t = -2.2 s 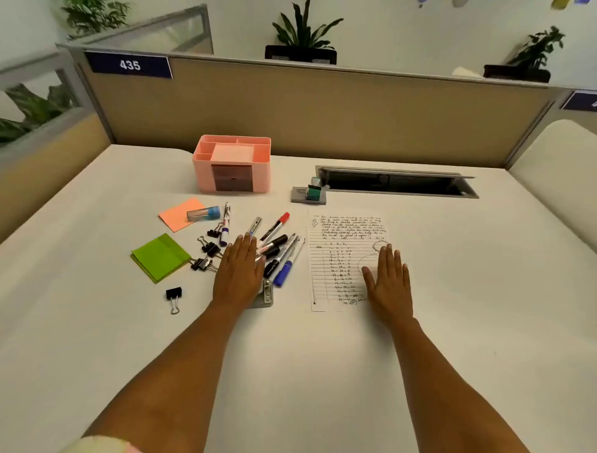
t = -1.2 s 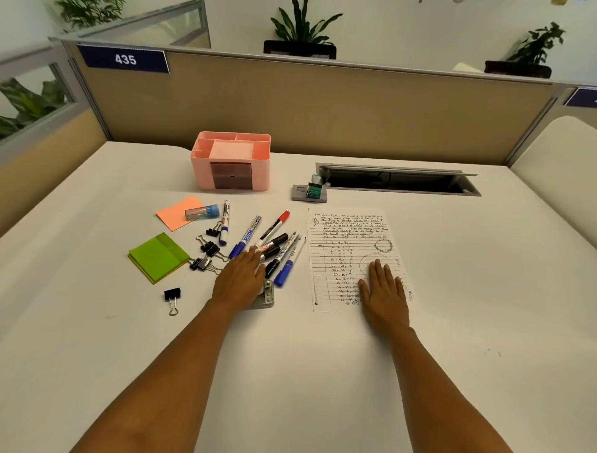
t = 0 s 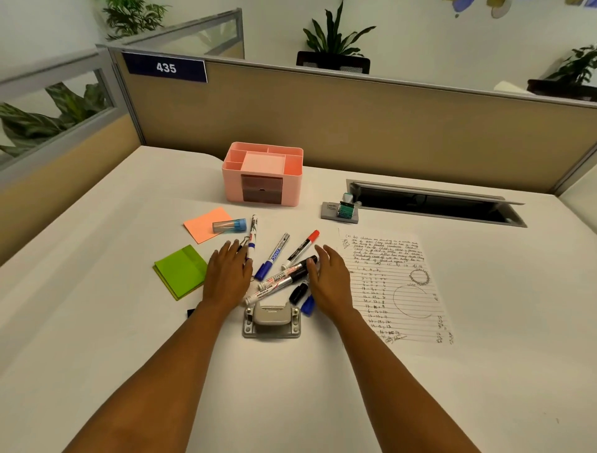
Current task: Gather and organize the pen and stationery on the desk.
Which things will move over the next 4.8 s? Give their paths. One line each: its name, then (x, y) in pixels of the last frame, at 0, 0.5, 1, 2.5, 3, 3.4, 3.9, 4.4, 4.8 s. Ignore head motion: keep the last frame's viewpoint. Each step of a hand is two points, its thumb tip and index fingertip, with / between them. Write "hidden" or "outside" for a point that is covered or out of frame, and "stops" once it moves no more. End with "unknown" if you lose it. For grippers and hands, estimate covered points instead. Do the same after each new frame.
grey hole punch: (271, 319) (271, 319) (271, 319) (233, 323) (193, 315) (204, 313) stops
green sticky note pad: (180, 271) (180, 271) (180, 271) (130, 267) (127, 265) (134, 263) (134, 263) (117, 281) (121, 282)
orange sticky note pad: (205, 225) (205, 225) (205, 225) (205, 225) (205, 225) (201, 212) (194, 217) (163, 222) (163, 221)
small light blue stapler: (229, 225) (229, 225) (229, 225) (229, 225) (229, 225) (212, 212) (202, 216) (172, 220) (173, 221)
white marker with red cap: (301, 248) (301, 242) (270, 237) (227, 237) (227, 237) (227, 237) (225, 228) (196, 228) (197, 233)
slim white marker with blue cap: (310, 301) (301, 300) (275, 297) (238, 266) (248, 257) (248, 247) (248, 237) (219, 236) (228, 252)
slim white marker with black cap: (301, 290) (295, 295) (267, 289) (231, 263) (239, 254) (229, 284) (219, 274) (209, 264) (201, 256)
blue-labelled marker with blue cap: (272, 257) (272, 257) (251, 248) (215, 239) (215, 239) (216, 240) (209, 238) (183, 239) (186, 234)
white marker with dark blue cap: (252, 236) (252, 236) (252, 236) (252, 236) (252, 236) (223, 218) (216, 222) (187, 222) (187, 221)
thick white marker with black cap: (287, 273) (278, 276) (250, 278) (217, 268) (217, 264) (212, 275) (198, 284) (173, 289) (184, 273)
long white marker with black cap: (275, 287) (269, 284) (244, 290) (215, 288) (200, 277) (201, 282) (187, 293) (175, 300) (179, 285)
black binder clip: hidden (238, 247) (199, 235) (199, 235) (199, 235) hidden hidden hidden hidden
black binder clip: hidden hidden (231, 261) (196, 248) (196, 248) hidden hidden hidden hidden
black binder clip: hidden (239, 284) (226, 271) (192, 268) (190, 263) (181, 270) (170, 278) (159, 286) hidden
left hand: (248, 257)/(244, 242) (239, 251)/(230, 234) (222, 247)/(214, 230) (176, 260)/(172, 247) (175, 249)/(173, 239) (207, 220)/(205, 209) (196, 224)/(194, 212) (168, 228)/(164, 218) (174, 235)/(165, 222)
right hand: (311, 260)/(317, 246) (294, 258)/(293, 244) (259, 253)/(260, 238) (220, 337)/(215, 311) (188, 294)/(185, 283) (226, 243)/(237, 228) (206, 247)/(213, 230) (177, 250)/(183, 232) (215, 266)/(214, 255)

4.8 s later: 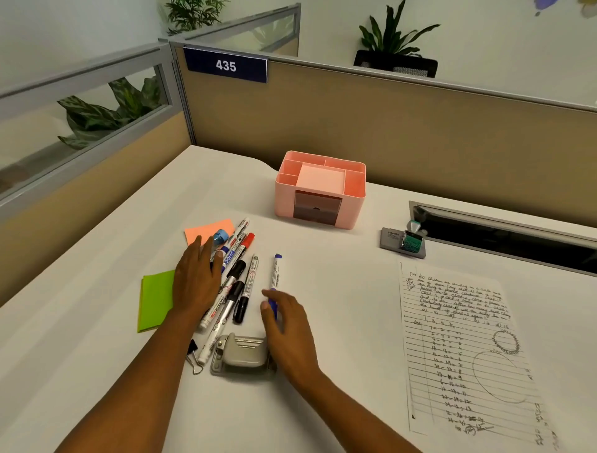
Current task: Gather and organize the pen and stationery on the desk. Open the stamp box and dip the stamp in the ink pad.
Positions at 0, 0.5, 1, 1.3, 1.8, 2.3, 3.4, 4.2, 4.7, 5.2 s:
grey hole punch: (243, 355) (220, 345) (234, 340) stops
slim white marker with blue cap: (275, 282) (265, 277) (262, 286) stops
blue-labelled marker with blue cap: (230, 252) (236, 249) (226, 256) (220, 261) stops
thick white marker with black cap: (223, 293) (233, 276) (218, 284) (209, 290) stops
long white marker with black cap: (221, 321) (221, 303) (204, 310) (195, 314) stops
left hand: (219, 254)/(210, 237) (221, 255)/(215, 240) (235, 255)/(231, 242) (274, 253)/(276, 243) (375, 247)/(368, 229) (399, 249)/(385, 220) stops
right hand: (263, 303)/(261, 288) (227, 316)/(231, 296) (310, 293)/(311, 283) (380, 274)/(376, 272) (423, 238)/(427, 235) (411, 218)/(424, 215) (425, 214)/(427, 214) (419, 227)/(416, 225) (407, 243)/(410, 229) (407, 240)/(410, 227)

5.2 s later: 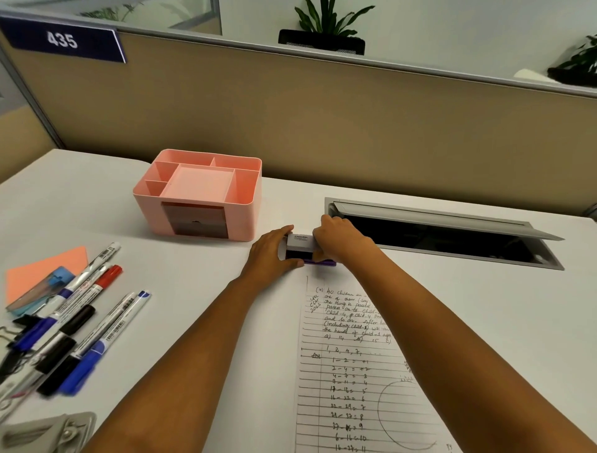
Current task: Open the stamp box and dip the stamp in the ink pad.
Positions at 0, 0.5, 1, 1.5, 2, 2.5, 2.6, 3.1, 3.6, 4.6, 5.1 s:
teal and metal stamp: hidden hidden hidden hidden (329, 231) (326, 230) (326, 232) (324, 242) stops
right hand: (311, 250)/(317, 232) (318, 224)/(323, 217) (318, 213)/(321, 210) (314, 210)/(317, 201) (336, 207)/(317, 205) (322, 216)/(330, 205) (321, 218)/(328, 207) (318, 230)/(327, 214) (321, 241)/(318, 217) (319, 241)/(320, 223) (320, 244)/(320, 227)

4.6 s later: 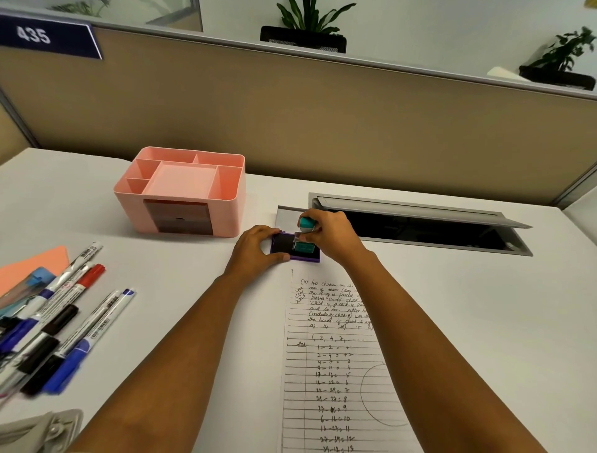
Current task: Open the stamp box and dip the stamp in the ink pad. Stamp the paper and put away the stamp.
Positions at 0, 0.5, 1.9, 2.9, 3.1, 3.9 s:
teal and metal stamp: (304, 237) (306, 238) (330, 221) (382, 280) (391, 315) (429, 430)
left hand: (289, 255)/(278, 229) (289, 256)/(279, 230) (289, 256)/(278, 229) (309, 333)/(303, 301) (319, 367)/(315, 331) (333, 432)/(331, 389)
right hand: (303, 234)/(303, 218) (304, 238)/(303, 221) (339, 221)/(333, 222) (394, 287)/(382, 274) (406, 324)/(392, 293) (420, 426)/(430, 420)

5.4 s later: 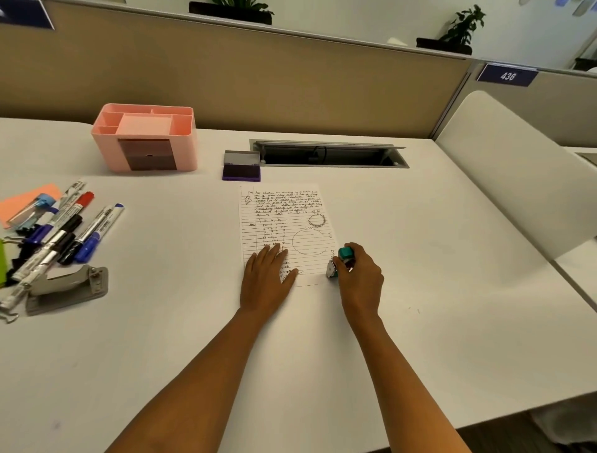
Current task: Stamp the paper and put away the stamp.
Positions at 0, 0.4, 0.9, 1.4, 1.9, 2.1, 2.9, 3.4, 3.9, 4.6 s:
teal and metal stamp: (339, 262) (338, 261) (337, 259) (336, 258) (338, 260) (355, 250) (352, 209) (317, 166) (289, 150) (280, 150)
left hand: (294, 269)/(285, 249) (294, 270)/(284, 250) (295, 270)/(285, 249) (294, 269)/(284, 248) (295, 270)/(285, 249) (296, 269)/(285, 251) (288, 259)/(281, 247) (254, 189)/(249, 180) (229, 147)/(225, 143) (226, 147)/(220, 144)
right hand: (337, 258)/(346, 245) (337, 257)/(344, 247) (338, 256)/(345, 245) (337, 253)/(344, 244) (339, 255)/(346, 245) (361, 240)/(368, 240) (357, 205)/(355, 208) (321, 157)/(327, 162) (292, 139)/(299, 147) (284, 139)/(292, 144)

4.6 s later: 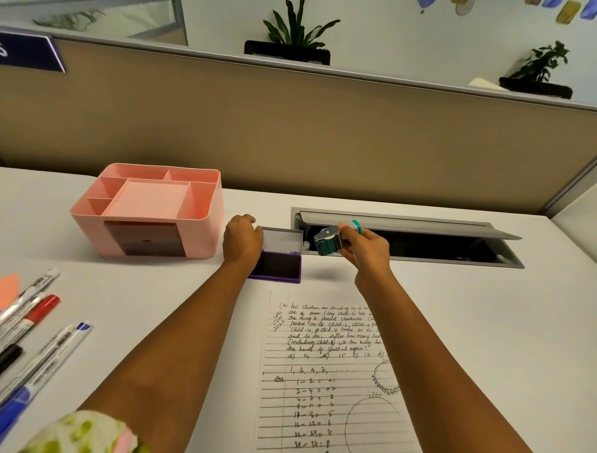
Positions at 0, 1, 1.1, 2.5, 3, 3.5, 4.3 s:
teal and metal stamp: (334, 238) (338, 239) (338, 239) (331, 244) (318, 247) (304, 253) (291, 258)
grey and purple ink pad box: (277, 256) (277, 252) (276, 252) (274, 267) (274, 267) (276, 266) (270, 266)
left hand: (257, 226)/(251, 218) (252, 216)/(257, 208) (251, 218)/(255, 208) (245, 280)/(251, 266) (268, 282)/(260, 249) (271, 278)/(264, 248) (273, 276)/(264, 246)
right hand: (342, 226)/(351, 229) (346, 226)/(356, 231) (348, 226)/(357, 230) (339, 233)/(351, 234) (320, 243)/(333, 240) (303, 253)/(317, 253) (282, 261)/(296, 263)

